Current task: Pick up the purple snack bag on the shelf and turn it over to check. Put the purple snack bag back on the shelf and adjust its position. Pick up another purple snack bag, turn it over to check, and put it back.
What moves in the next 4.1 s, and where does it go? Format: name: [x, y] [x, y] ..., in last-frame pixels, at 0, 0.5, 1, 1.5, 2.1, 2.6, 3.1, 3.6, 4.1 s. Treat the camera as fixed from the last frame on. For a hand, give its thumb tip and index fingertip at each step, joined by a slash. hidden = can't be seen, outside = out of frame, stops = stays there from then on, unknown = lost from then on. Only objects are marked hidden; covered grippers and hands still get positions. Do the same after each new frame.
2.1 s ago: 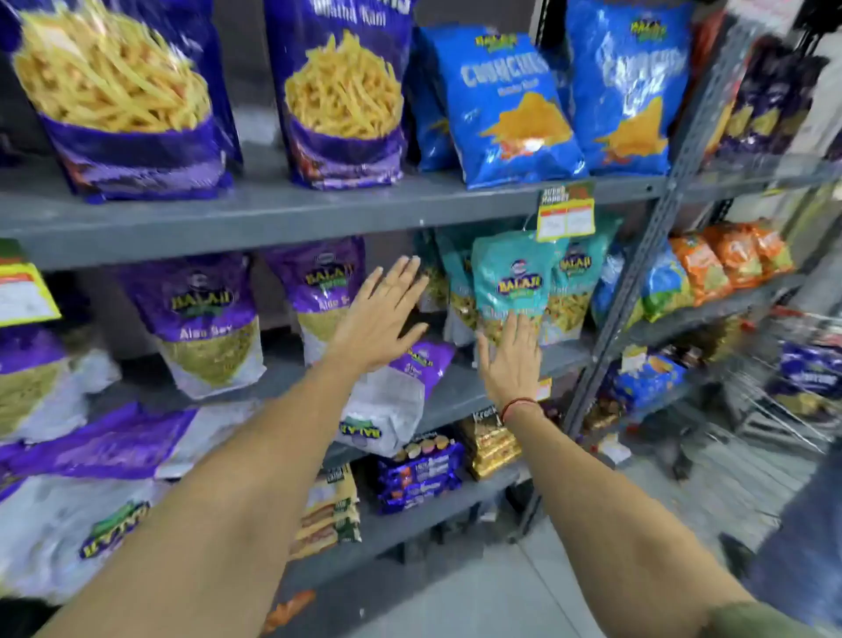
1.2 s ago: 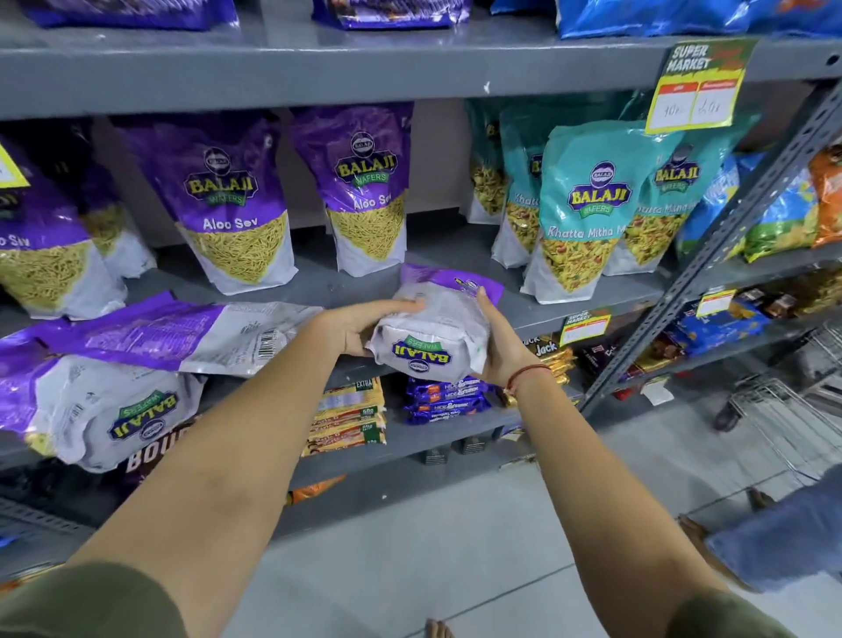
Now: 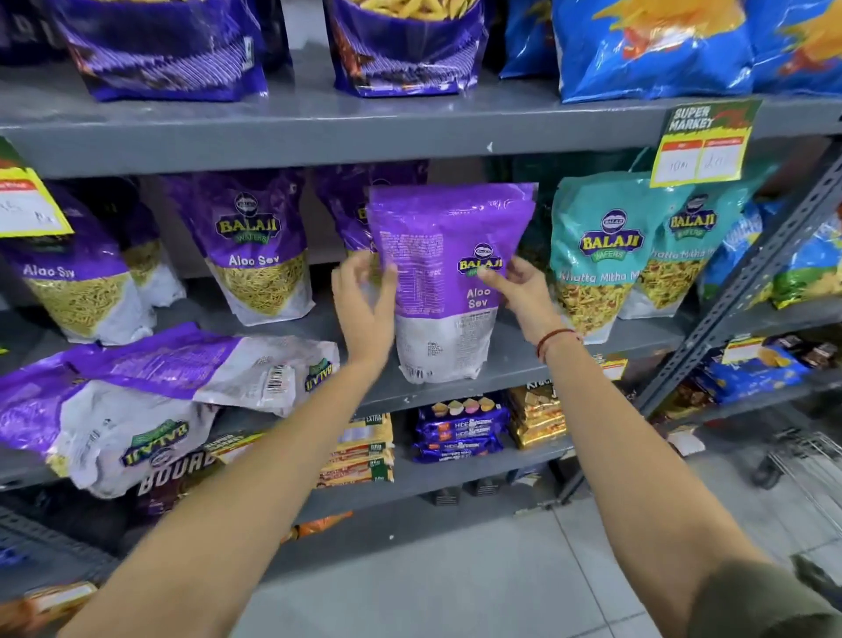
purple Balaji Aloo Sev snack bag: [447, 280] [457, 276] [415, 258] [410, 264] [417, 271] stops
purple Balaji Aloo Sev snack bag: [213, 368] [213, 368] [213, 368] [213, 368] [213, 368] [228, 369] [245, 382] [261, 406] [249, 292]
left hand: [390, 267]/[377, 257] [483, 375]/[437, 342] [400, 340]/[380, 312] [405, 336]/[377, 320] [372, 332]/[345, 310] [255, 354]/[269, 385] [255, 385]/[268, 390] [230, 459]/[257, 429] [211, 299]/[208, 287]
right hand: [477, 277]/[485, 260] [452, 302]/[470, 312] [443, 339]/[478, 295] [418, 333]/[440, 318] [426, 348]/[441, 361] [305, 329]/[318, 344] [310, 320]/[288, 373] [274, 353]/[268, 371] [258, 274]/[269, 258]

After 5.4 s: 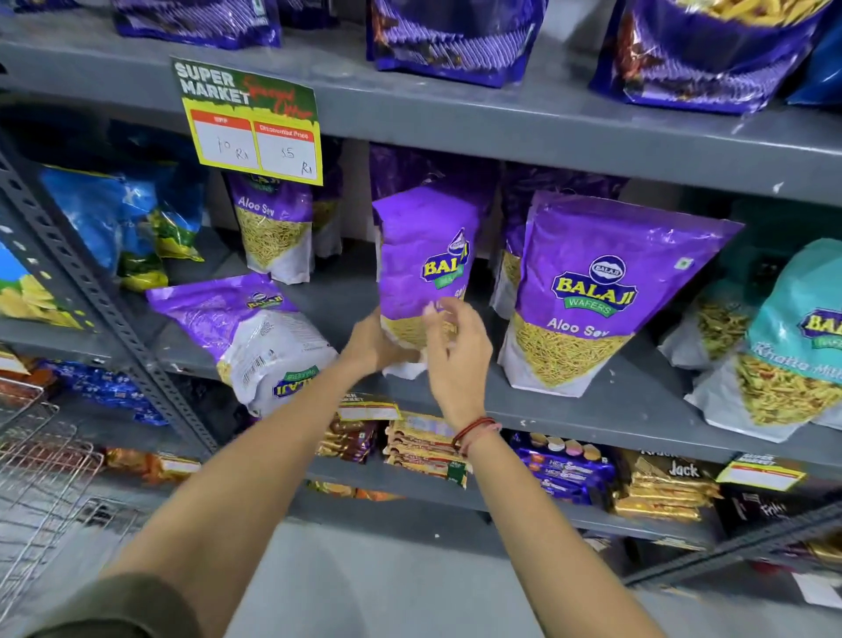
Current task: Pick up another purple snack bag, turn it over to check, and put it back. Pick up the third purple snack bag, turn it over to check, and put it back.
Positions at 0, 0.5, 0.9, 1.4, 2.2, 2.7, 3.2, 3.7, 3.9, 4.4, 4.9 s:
purple Balaji Aloo Sev snack bag: [425, 276] [420, 254] [423, 264] [424, 265] stops
purple Balaji Aloo Sev snack bag: [250, 339] [250, 339] [250, 339] [250, 339] [248, 346] [262, 398] [247, 280] [236, 260] [237, 261] [251, 256] [261, 259]
left hand: [426, 350]/[409, 318] [372, 333]/[366, 299] [379, 346]/[365, 323] [342, 311]/[323, 297] [232, 335]/[255, 356] [225, 392]/[252, 401] [218, 284]/[221, 277] [177, 205]/[164, 197] [159, 217]/[145, 217] [297, 337]/[243, 319] [269, 333]/[261, 307]
right hand: [429, 309]/[436, 304] [415, 327]/[452, 293] [417, 337]/[437, 305] [416, 350]/[428, 365] [282, 283]/[293, 331] [278, 334]/[266, 351] [255, 268]/[255, 255] [267, 226]/[273, 210] [263, 234]/[272, 225] [225, 241]/[255, 258] [267, 291]/[301, 265]

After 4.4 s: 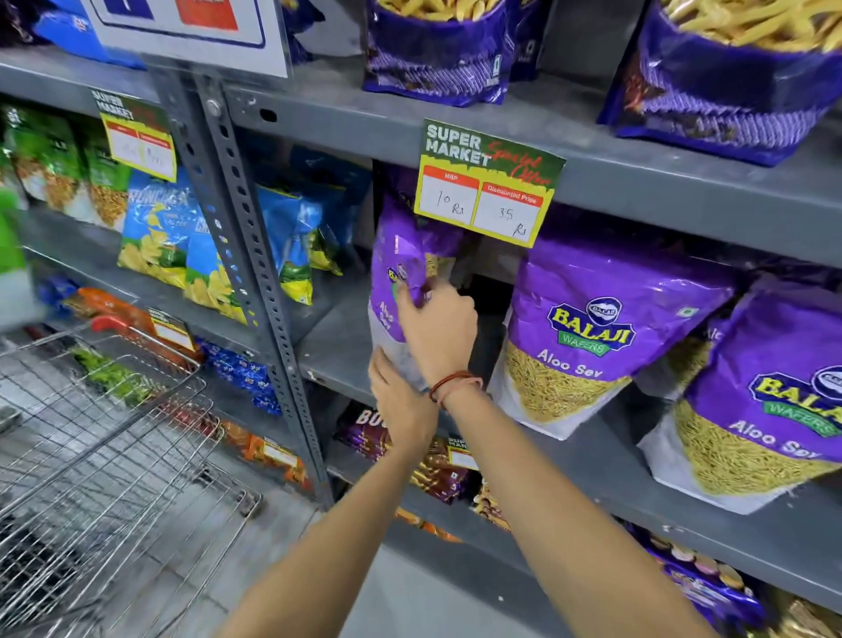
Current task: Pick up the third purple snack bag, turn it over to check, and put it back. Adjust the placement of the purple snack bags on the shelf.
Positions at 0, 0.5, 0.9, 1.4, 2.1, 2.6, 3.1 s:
purple Balaji Aloo Sev snack bag: [408, 289] [408, 289] [405, 274] [396, 273] [385, 278] [381, 281] [375, 278]
left hand: [432, 374]/[383, 345] [404, 363]/[396, 334] [367, 345]/[359, 313] [363, 356]/[356, 324] [361, 358]/[351, 327] [369, 362]/[345, 333] [514, 404]/[487, 351]
right hand: [398, 277]/[416, 294] [421, 329]/[453, 306] [402, 352]/[438, 322] [397, 345]/[418, 331] [395, 363]/[413, 373] [397, 381]/[423, 356] [538, 409]/[594, 404]

